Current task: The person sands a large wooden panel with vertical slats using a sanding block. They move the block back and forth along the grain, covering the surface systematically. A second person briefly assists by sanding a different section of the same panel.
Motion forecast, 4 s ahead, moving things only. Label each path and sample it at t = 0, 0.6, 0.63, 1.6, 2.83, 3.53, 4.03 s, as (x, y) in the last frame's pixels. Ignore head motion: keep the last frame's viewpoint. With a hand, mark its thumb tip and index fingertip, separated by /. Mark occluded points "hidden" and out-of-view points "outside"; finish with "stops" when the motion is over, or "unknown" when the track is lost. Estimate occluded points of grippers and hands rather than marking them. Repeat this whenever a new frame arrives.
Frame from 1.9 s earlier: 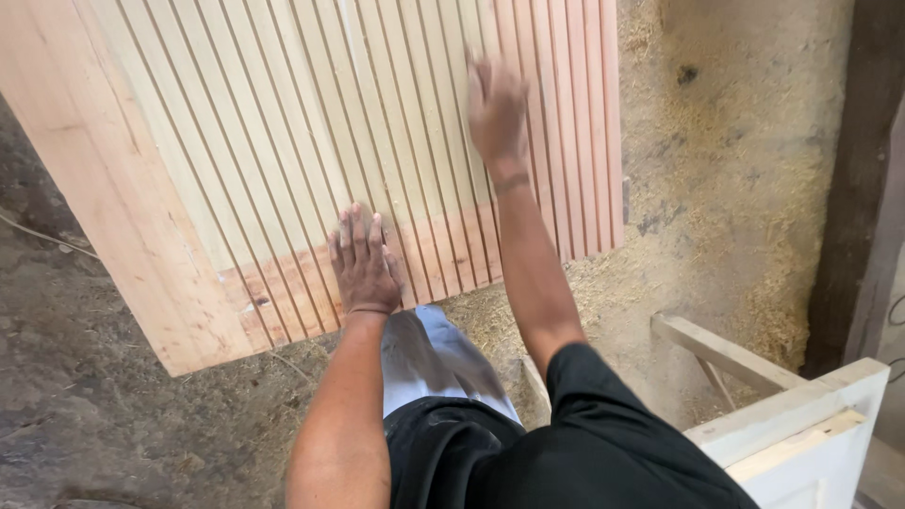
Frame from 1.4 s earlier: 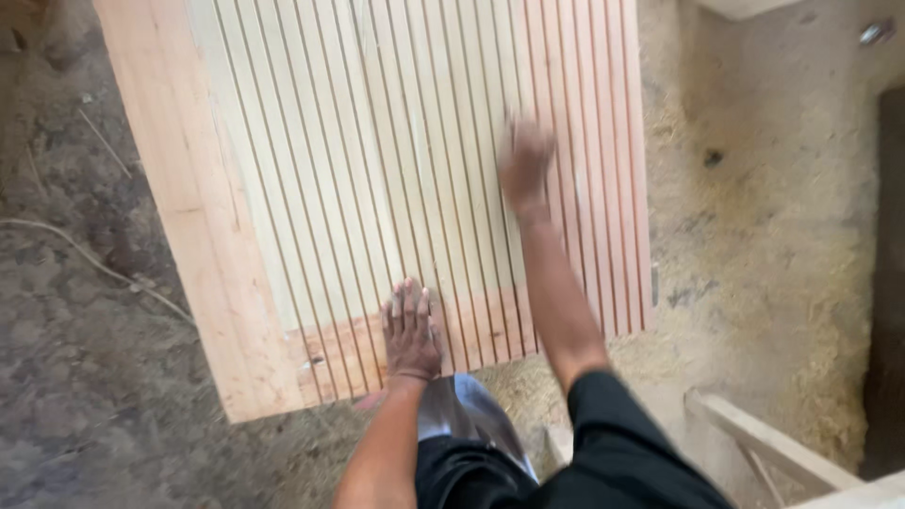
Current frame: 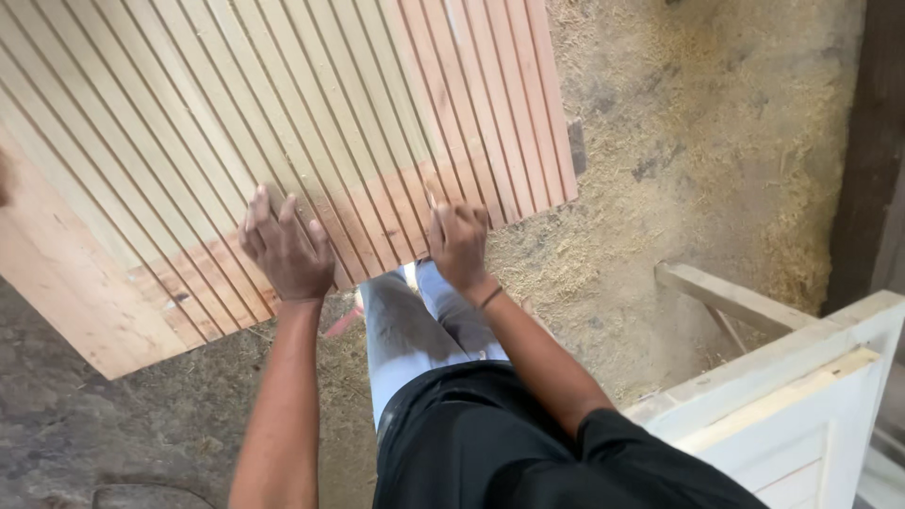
thin wooden sanding block: (433, 202) (439, 222) (443, 230) (446, 191) (447, 194) (456, 203) (414, 81)
left hand: (311, 221)/(292, 192) (381, 159)/(345, 115) stops
right hand: (431, 211)/(433, 210) (436, 220)/(436, 213) (440, 229)/(441, 224) (440, 201)/(441, 206) (442, 201)/(443, 207) (455, 209)/(455, 209) (419, 88)/(418, 76)

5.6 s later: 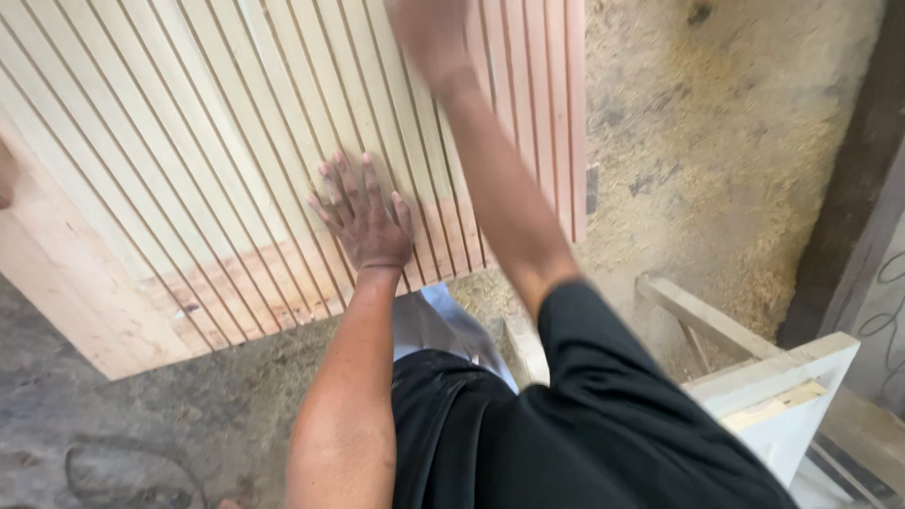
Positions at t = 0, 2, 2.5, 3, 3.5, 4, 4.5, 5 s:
thin wooden sanding block: hidden outside (479, 200) (472, 160) (464, 116) outside (513, 276) (504, 238)

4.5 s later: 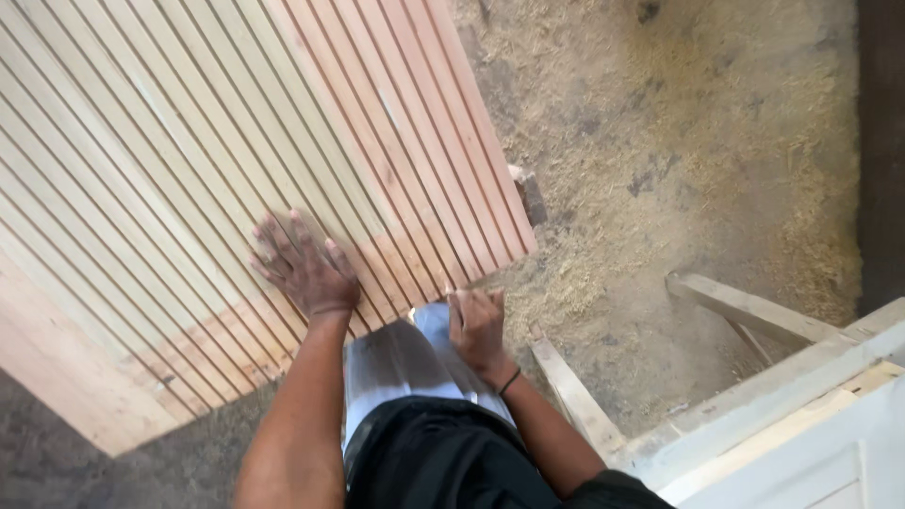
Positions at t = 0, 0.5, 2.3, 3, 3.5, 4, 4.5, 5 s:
thin wooden sanding block: (450, 291) (437, 256) (342, 56) outside (405, 198) (379, 129) (351, 56) (336, 35)
right hand: (444, 287)/(447, 284) (437, 260)/(440, 255) (358, 64)/(358, 60) (336, 8)/(333, 9) (408, 212)/(409, 213) outside (354, 54)/(360, 67) (336, 43)/(330, 34)

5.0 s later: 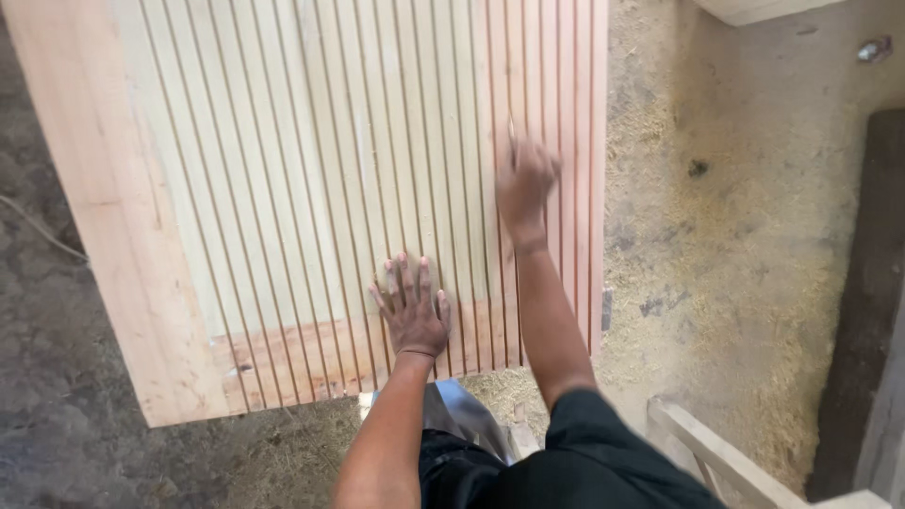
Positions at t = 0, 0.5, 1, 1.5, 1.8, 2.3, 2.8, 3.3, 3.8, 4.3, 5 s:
thin wooden sanding block: (512, 139) (490, 16) (526, 324) (522, 249) (537, 370) (541, 308) (539, 319) (515, 128) (535, 308) outside (568, 335)
left hand: (442, 303)/(423, 266) (442, 300)/(421, 262) (444, 300)/(424, 263) (446, 301)/(427, 264) (444, 299)/(425, 261) (444, 298)/(422, 261) (442, 302)/(420, 264) (439, 300)/(417, 264) (438, 302)/(417, 267) (433, 310)/(414, 275) (449, 325)/(419, 304)
right hand: (510, 144)/(507, 136) (492, 18)/(492, 10) (526, 331)/(527, 332) (521, 264)/(521, 260) (537, 378)/(537, 382) (543, 310)/(541, 319) (533, 321)/(531, 334) (513, 132)/(510, 129) (534, 314)/(535, 302) (502, 19)/(499, 13) (573, 338)/(581, 339)

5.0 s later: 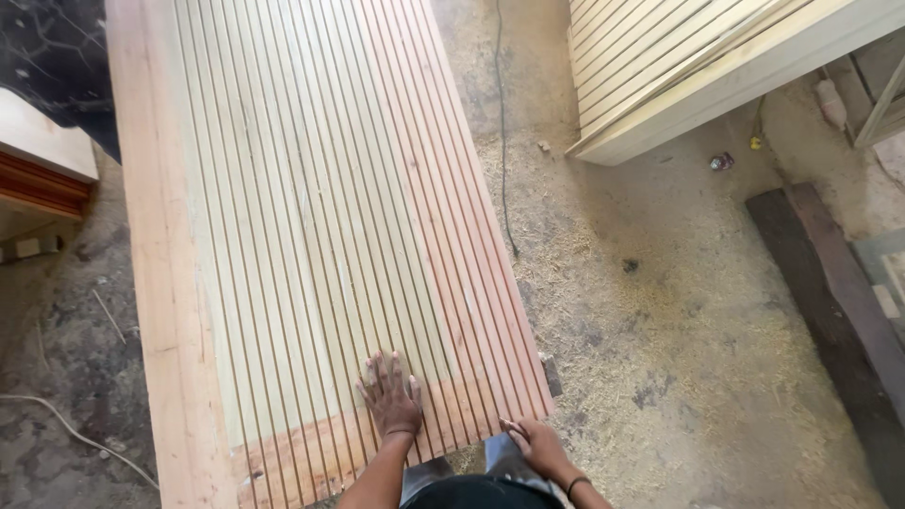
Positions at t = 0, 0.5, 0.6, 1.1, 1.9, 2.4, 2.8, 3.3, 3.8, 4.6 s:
thin wooden sanding block: (509, 427) (519, 425) (529, 433) (556, 416) (568, 465) (605, 508) outside outside outside outside
left hand: (413, 379)/(395, 353) (388, 385)/(367, 371) (375, 425)/(353, 411) outside (337, 505)/(316, 501) (409, 382)/(387, 352) (456, 200)/(425, 158) (449, 151)/(416, 117) (443, 143)/(450, 143) (484, 411)/(479, 376)
right hand: (512, 429)/(519, 435) (518, 427)/(527, 426) (518, 421)/(524, 418) (535, 404)/(535, 411) (557, 436)/(560, 434) (597, 485)/(604, 490) (614, 494)/(620, 503) outside (614, 493)/(621, 503) (606, 506)/(609, 504)

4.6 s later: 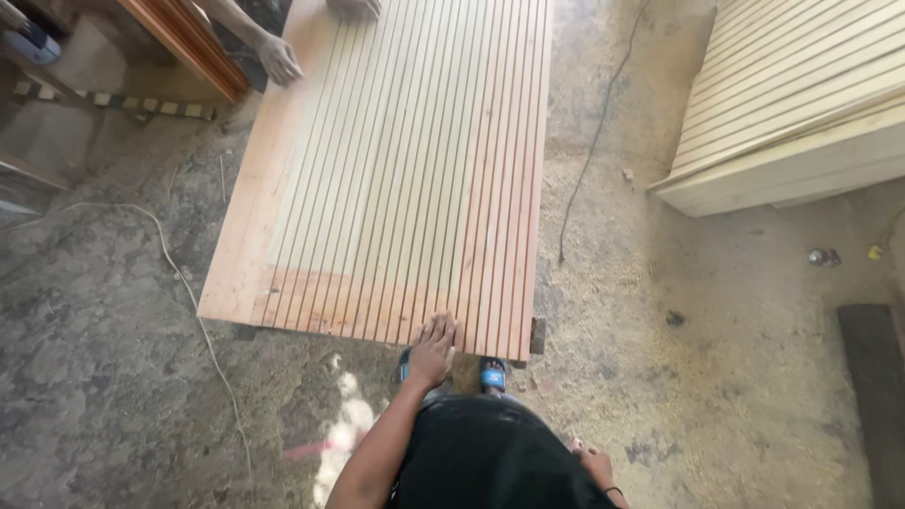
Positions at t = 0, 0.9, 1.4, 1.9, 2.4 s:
thin wooden sanding block: (577, 447) (582, 426) (584, 415) (482, 308) (392, 252)
left hand: (455, 345)/(452, 315) (469, 329)/(444, 301) (436, 342)/(435, 314) (418, 322)/(400, 294) (350, 277)/(350, 252)
right hand: (564, 429)/(570, 433) (572, 375)/(577, 387) (576, 384)/(579, 389) (480, 285)/(482, 303) (400, 227)/(422, 219)

